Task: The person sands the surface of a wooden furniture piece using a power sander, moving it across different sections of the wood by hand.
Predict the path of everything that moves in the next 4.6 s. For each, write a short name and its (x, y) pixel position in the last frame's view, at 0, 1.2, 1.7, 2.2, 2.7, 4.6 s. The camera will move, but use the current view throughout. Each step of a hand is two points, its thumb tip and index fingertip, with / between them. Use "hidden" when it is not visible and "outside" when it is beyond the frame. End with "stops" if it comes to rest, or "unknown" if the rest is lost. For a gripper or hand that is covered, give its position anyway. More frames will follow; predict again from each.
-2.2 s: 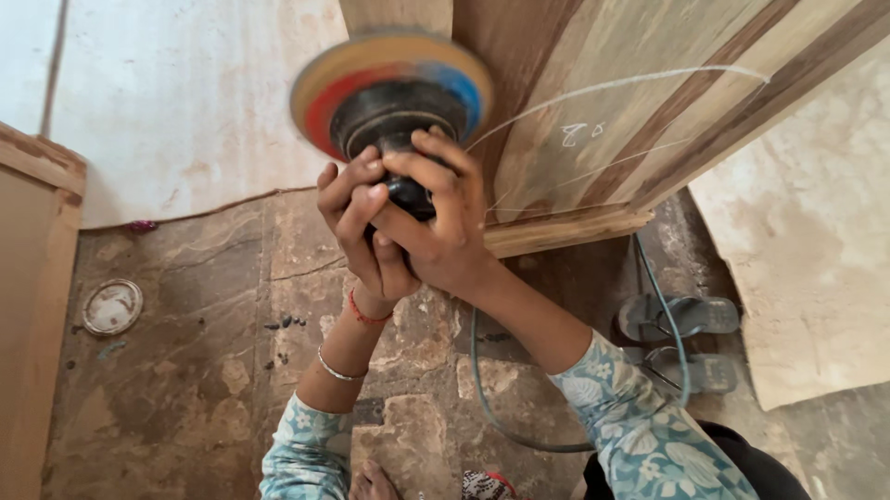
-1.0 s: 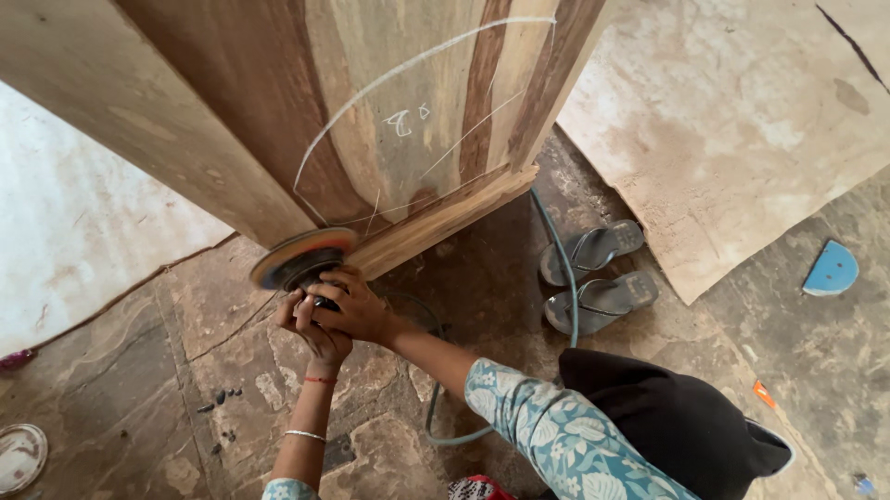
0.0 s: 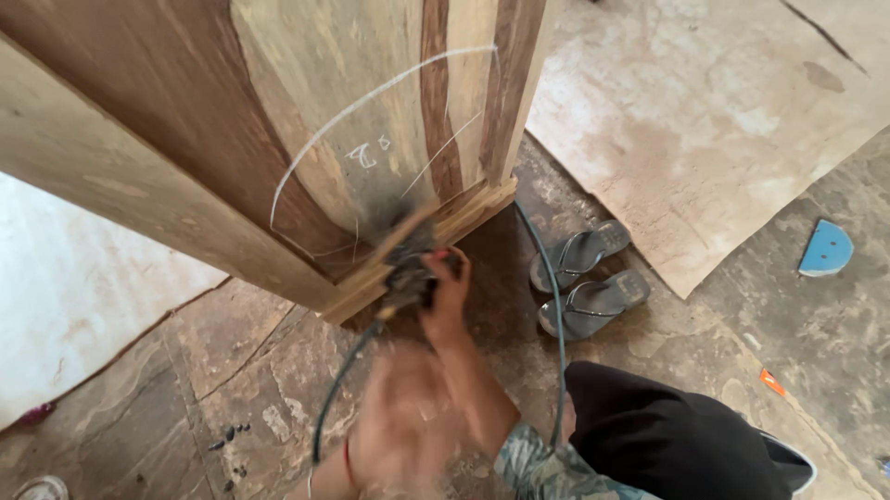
black power sander with round red and blue pad: (409, 264) (483, 257) (512, 229) hidden hidden hidden
left hand: (404, 314)/(397, 293) outside/(564, 456) (429, 286)/(460, 259) unknown
right hand: (426, 262)/(442, 251) (505, 255)/(491, 246) (543, 227)/(535, 214) unknown

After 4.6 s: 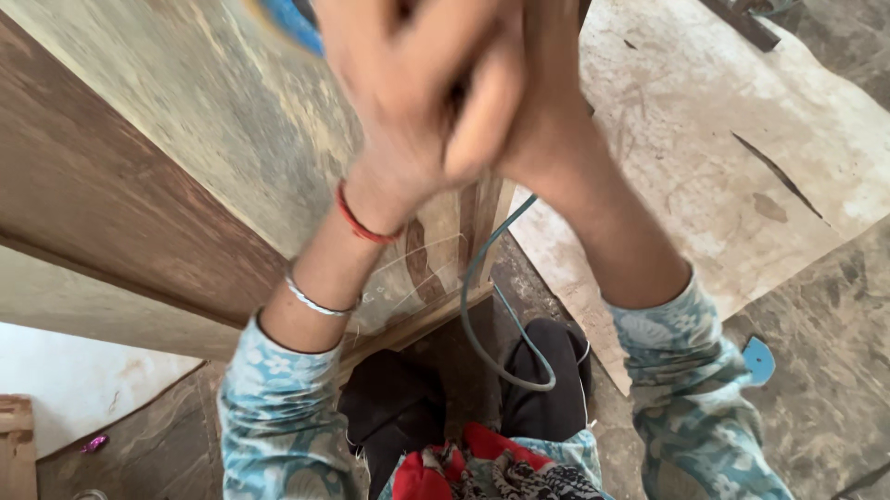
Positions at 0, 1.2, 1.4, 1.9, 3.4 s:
black power sander with round red and blue pad: hidden (403, 65) (377, 39) (375, 29) (408, 106)

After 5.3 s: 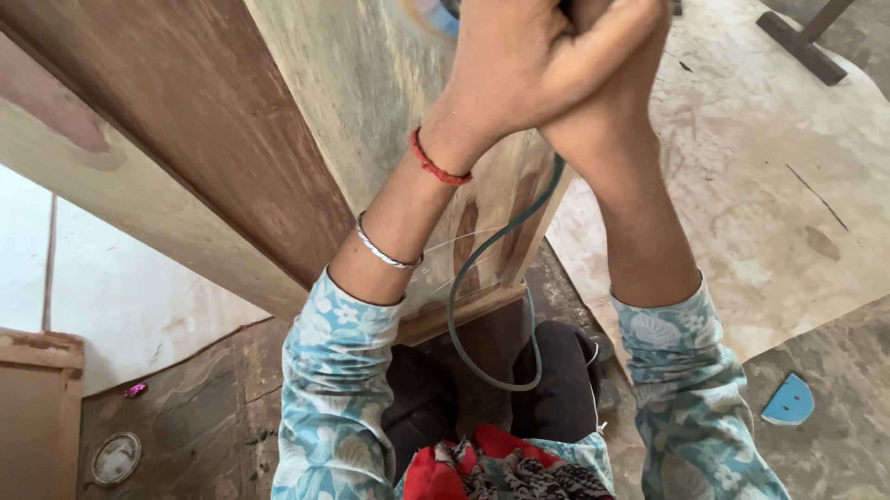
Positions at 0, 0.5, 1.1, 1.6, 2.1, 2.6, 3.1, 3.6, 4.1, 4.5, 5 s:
black power sander with round red and blue pad: (476, 8) outside (449, 34) (374, 226) (369, 235) (363, 239) (368, 232) (367, 242) (372, 236) (352, 203) (347, 210)
right hand: (530, 59)/(538, 36) (504, 90)/(500, 67) (459, 134)/(469, 97) (371, 275)/(378, 246) (370, 281)/(380, 256) (353, 279)/(364, 260) (357, 270)/(372, 247) (364, 285)/(372, 261) (371, 283)/(378, 259) (360, 276)/(374, 242) (353, 278)/(363, 249)

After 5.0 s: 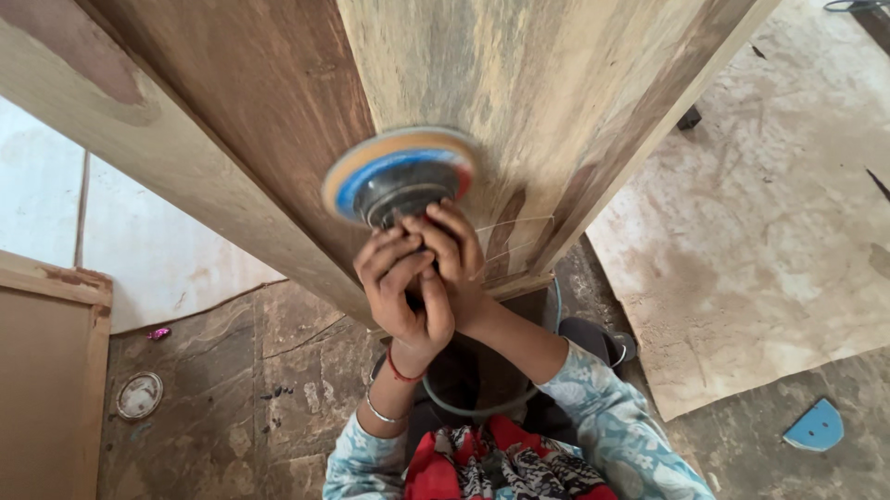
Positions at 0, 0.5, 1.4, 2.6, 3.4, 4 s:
black power sander with round red and blue pad: (406, 192) (404, 197) (411, 231) (410, 227) (392, 196) (419, 196)
left hand: (425, 276)/(424, 263) (420, 269)/(422, 258) (423, 282)/(423, 271) (426, 283)/(429, 274) (407, 275)/(408, 265) (437, 266)/(441, 260)
right hand: (402, 261)/(417, 233) (394, 251)/(406, 226) (397, 270)/(406, 246) (397, 269)/(410, 244) (382, 251)/(390, 233) (409, 253)/(425, 227)

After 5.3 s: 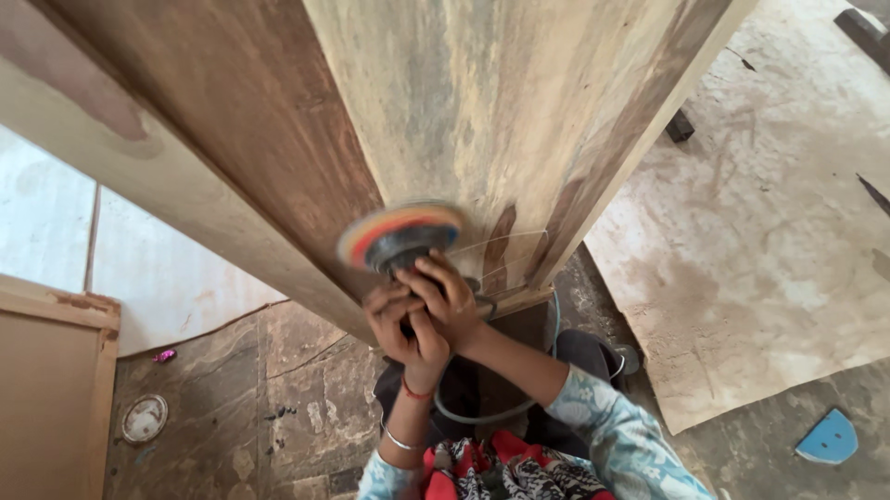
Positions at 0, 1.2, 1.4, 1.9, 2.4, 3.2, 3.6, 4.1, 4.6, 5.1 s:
black power sander with round red and blue pad: (405, 250) (395, 253) (391, 245) (397, 248) (393, 243) (347, 126) (441, 140) (571, 26) outside (542, 163)
left hand: (413, 302)/(416, 300) (397, 310)/(398, 305) (381, 306)/(372, 298) (386, 306)/(380, 298) (381, 301)/(379, 292) (347, 229)/(343, 213) (470, 199)/(471, 185) (685, 40)/(676, 7) outside (585, 242)/(578, 212)
right hand: (398, 286)/(399, 268) (388, 295)/(386, 269) (383, 292)/(374, 278) (388, 293)/(378, 281) (382, 285)/(375, 273) (340, 195)/(338, 157) (430, 199)/(445, 164) (574, 53)/outside unknown

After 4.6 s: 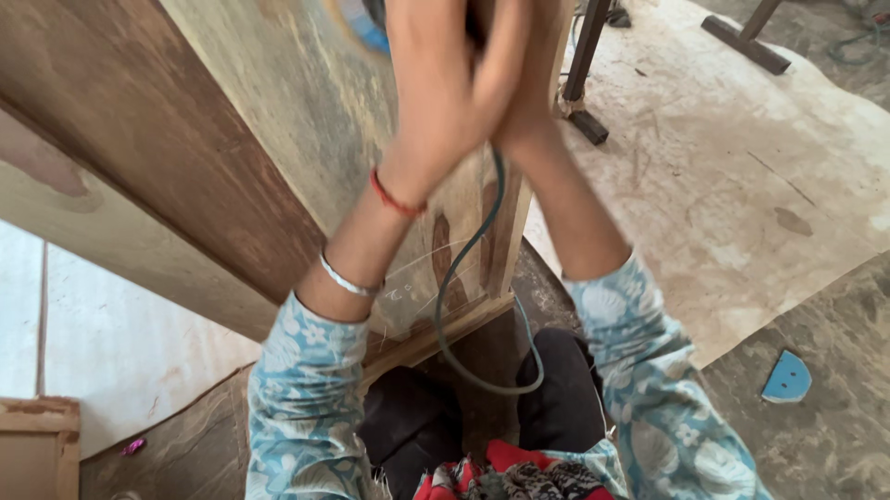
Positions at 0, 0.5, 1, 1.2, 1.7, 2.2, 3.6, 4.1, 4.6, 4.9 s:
black power sander with round red and blue pad: (417, 14) (447, 173) (457, 241) (458, 260) (457, 249) (463, 259) (462, 276) (461, 268) (461, 284) (459, 277)
left hand: (514, 1)/(495, 4) (500, 234)/(487, 209) (490, 287)/(473, 272) (489, 295)/(467, 279) (503, 286)/(480, 274) (503, 287)/(483, 274) (501, 297)/(476, 282) (496, 298)/(472, 284) stops

